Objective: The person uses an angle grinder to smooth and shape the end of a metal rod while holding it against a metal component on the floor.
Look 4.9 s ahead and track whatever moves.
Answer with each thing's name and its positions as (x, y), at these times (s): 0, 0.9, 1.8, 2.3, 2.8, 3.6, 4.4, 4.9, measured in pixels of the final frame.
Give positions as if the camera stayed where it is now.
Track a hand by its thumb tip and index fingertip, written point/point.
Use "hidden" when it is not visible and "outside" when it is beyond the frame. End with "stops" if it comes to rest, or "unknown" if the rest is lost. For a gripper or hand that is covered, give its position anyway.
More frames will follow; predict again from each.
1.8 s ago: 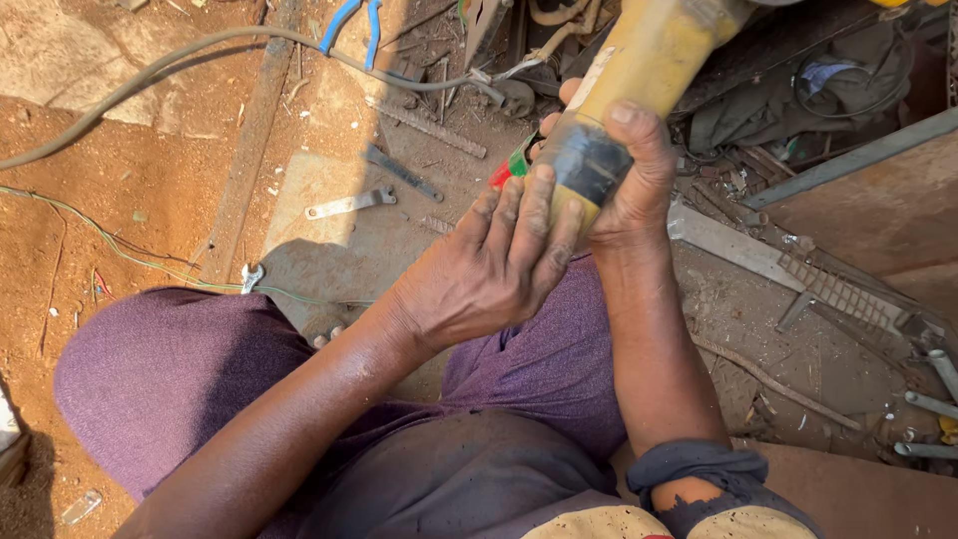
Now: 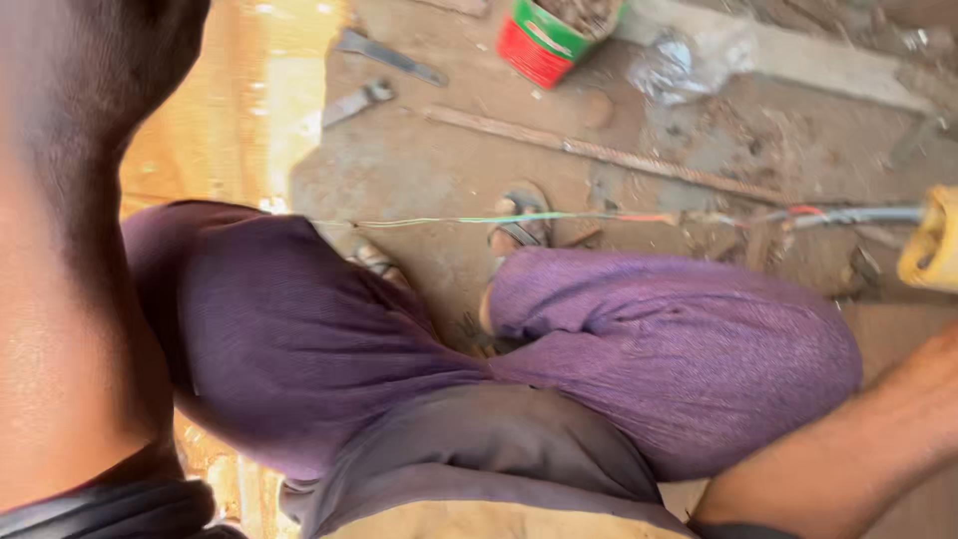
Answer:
yellow angle grinder: hidden hidden hidden hidden hidden hidden outside (957, 290)
green and red tin of bolts: (557, 33) (557, 33) outside (549, 67) (558, 46) (545, 72) (545, 72) (550, 63)
long rusty rebar rod: (629, 160) (629, 160) (629, 160) (629, 160) (629, 160) (721, 164) (769, 77) (711, 71)
left hand: (183, 24)/(164, 11) (363, 55)/(358, 45) (520, 71)/(529, 46) (579, 111)/(565, 112) (550, 106)/(531, 90) (493, 140)/(479, 127) (533, 19)/outside (563, 130)/(565, 98)

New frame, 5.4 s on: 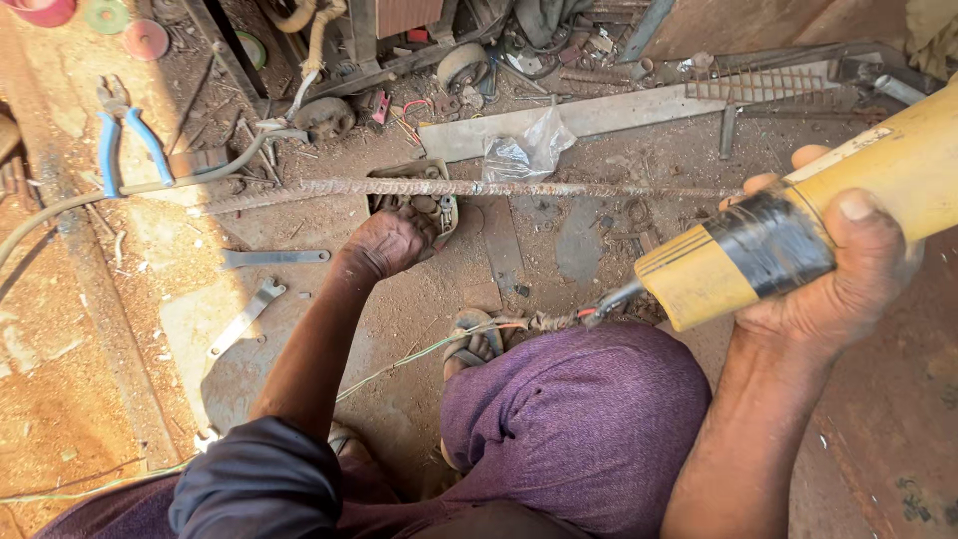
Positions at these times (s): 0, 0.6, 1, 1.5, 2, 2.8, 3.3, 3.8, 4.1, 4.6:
yellow angle grinder: (816, 217) (782, 188) (866, 107) (709, 209) (587, 283) (547, 274) (543, 278) stops
long rusty rebar rod: (524, 189) (524, 189) (524, 189) (524, 189) (492, 211) (567, 200) stops
left hand: (427, 239)/(425, 228) (289, 173)/(275, 170) (696, 268)/(693, 201) (639, 281)/(634, 243) (371, 237)/(372, 214) (379, 233)/(363, 225) (373, 226)/(359, 222) stops
right hand: (852, 209)/(862, 154) (731, 211)/(795, 155) outside/(903, 35) (768, 164)/(746, 138) (560, 312)/(603, 272) (524, 315)/(563, 269) stops

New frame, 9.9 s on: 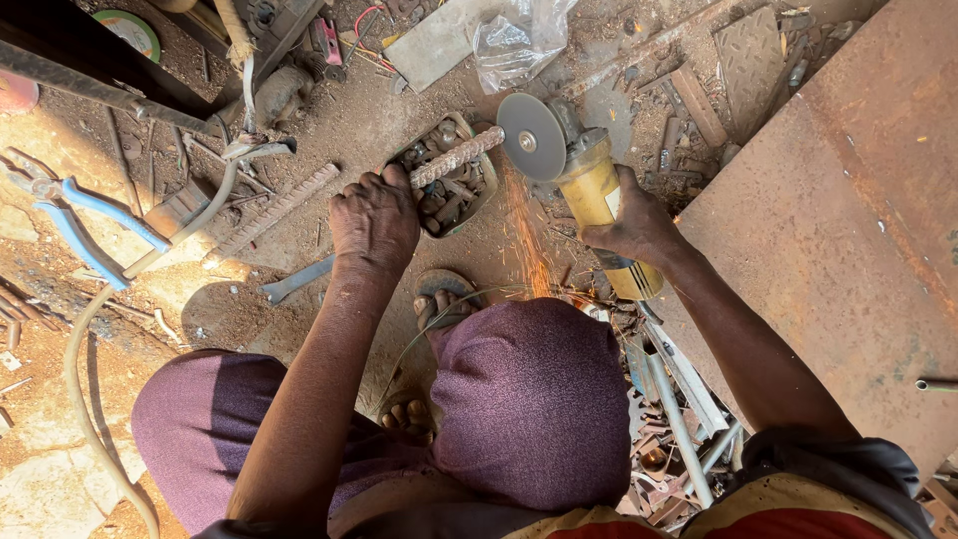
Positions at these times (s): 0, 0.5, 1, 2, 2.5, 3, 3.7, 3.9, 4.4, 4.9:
yellow angle grinder: (588, 184) (580, 163) (589, 172) (726, 279) (723, 232) (779, 302) (791, 372) (771, 352) (729, 327) (747, 323)
long rusty rebar rod: (581, 87) (587, 83) (602, 95) (602, 95) (602, 95) (565, 131) (646, 71) (675, 49) (540, 128) (540, 128)
short rebar piece: (277, 211) (277, 211) (277, 211) (277, 211) (277, 211) (277, 211) (277, 211) (281, 208) (289, 201) (298, 194)
short rebar piece: hidden hidden (439, 168) (394, 164) (294, 255) (276, 264) stops
left hand: (402, 198)/(382, 195) (403, 196)/(381, 191) (405, 196)/(383, 193) (344, 184)/(334, 166) (277, 281)/(255, 274) (498, 201)/(510, 176) (531, 147)/(521, 129) (531, 133)/(503, 118) (372, 157)/(328, 173) (277, 204)/(258, 196)
right hand: (584, 239)/(612, 169) (578, 221)/(606, 150) (589, 230)/(614, 158) (715, 268)/(724, 254) (728, 225)/(744, 199) (751, 313)/(780, 285) (753, 375)/(783, 359) (741, 357)/(769, 341) (744, 307)/(761, 283) (758, 312)/(766, 294)

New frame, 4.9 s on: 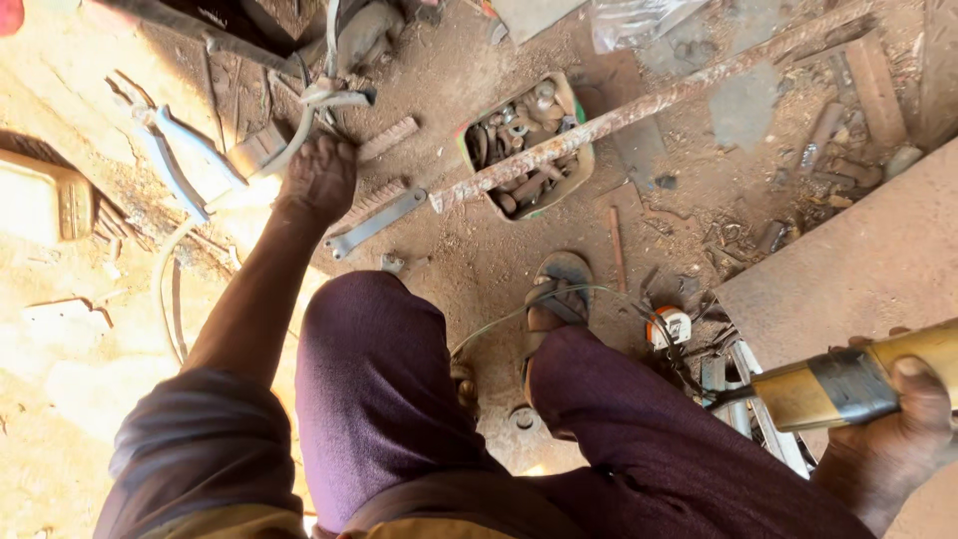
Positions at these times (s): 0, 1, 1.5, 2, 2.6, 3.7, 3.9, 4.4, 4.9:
yellow angle grinder: (876, 380) (896, 370) (869, 334) (739, 205) (722, 181) (695, 175) (698, 173) (704, 171) (706, 169)
long rusty rebar rod: (659, 102) (691, 85) (678, 88) (633, 103) (605, 116) (767, 41) (753, 48) (775, 43) (747, 58)
short rebar piece: (374, 147) (590, 115) (587, 117) (579, 118) (588, 121) (456, 159) stops
left hand: (354, 153)/(338, 142) (554, 150)/(552, 106) (561, 148)/(545, 97) (512, 150)/(513, 102) (506, 157)/(512, 102) (479, 171)/(477, 141) (500, 167)/(479, 142) (491, 176)/(491, 139) (496, 189)/(492, 149)
right hand: (896, 372)/(913, 351) (890, 368)/outside (846, 331)/(915, 295) (707, 255)/(761, 186) (700, 237)/(743, 155) (681, 233)/(735, 154) stops

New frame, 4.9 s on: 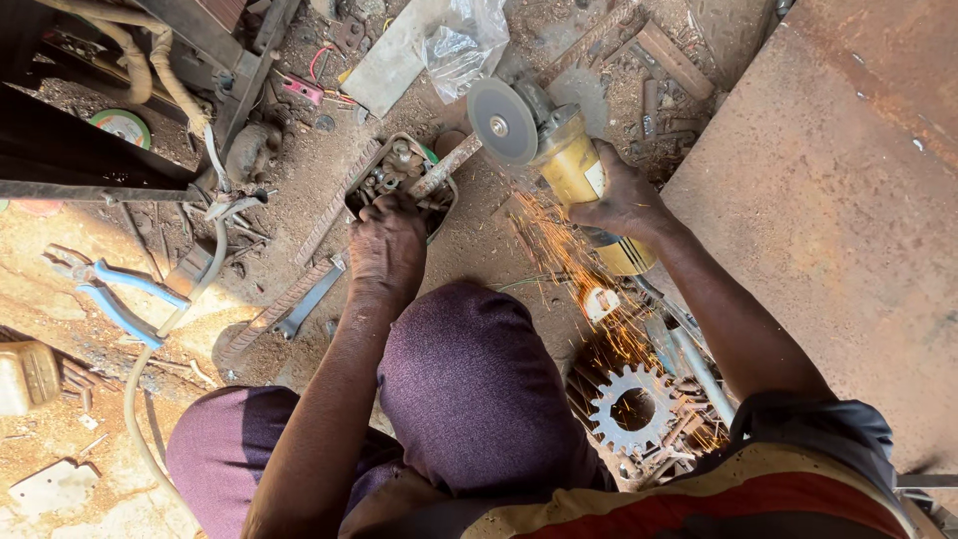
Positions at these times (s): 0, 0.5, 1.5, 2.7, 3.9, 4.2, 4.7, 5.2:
yellow angle grinder: (569, 162) (560, 167) (560, 154) (565, 150) (589, 160) stops
long rusty rebar rod: (554, 72) (565, 59) (562, 63) (460, 151) (588, 46) stops
left hand: (406, 234)/(391, 204) (419, 206)/(384, 195) (408, 217)/(388, 185) (404, 211)/(391, 203) (427, 196)/(415, 189) (429, 205)/(412, 172) (438, 202)/(429, 166) (437, 200)/(428, 171)
right hand: (572, 217)/(587, 144) (562, 218)/(583, 138) (560, 206)/(580, 135) (567, 201)/(582, 123) (586, 202)/(604, 133) (592, 199)/(606, 132) (595, 197)/(611, 123) (591, 199)/(603, 129)

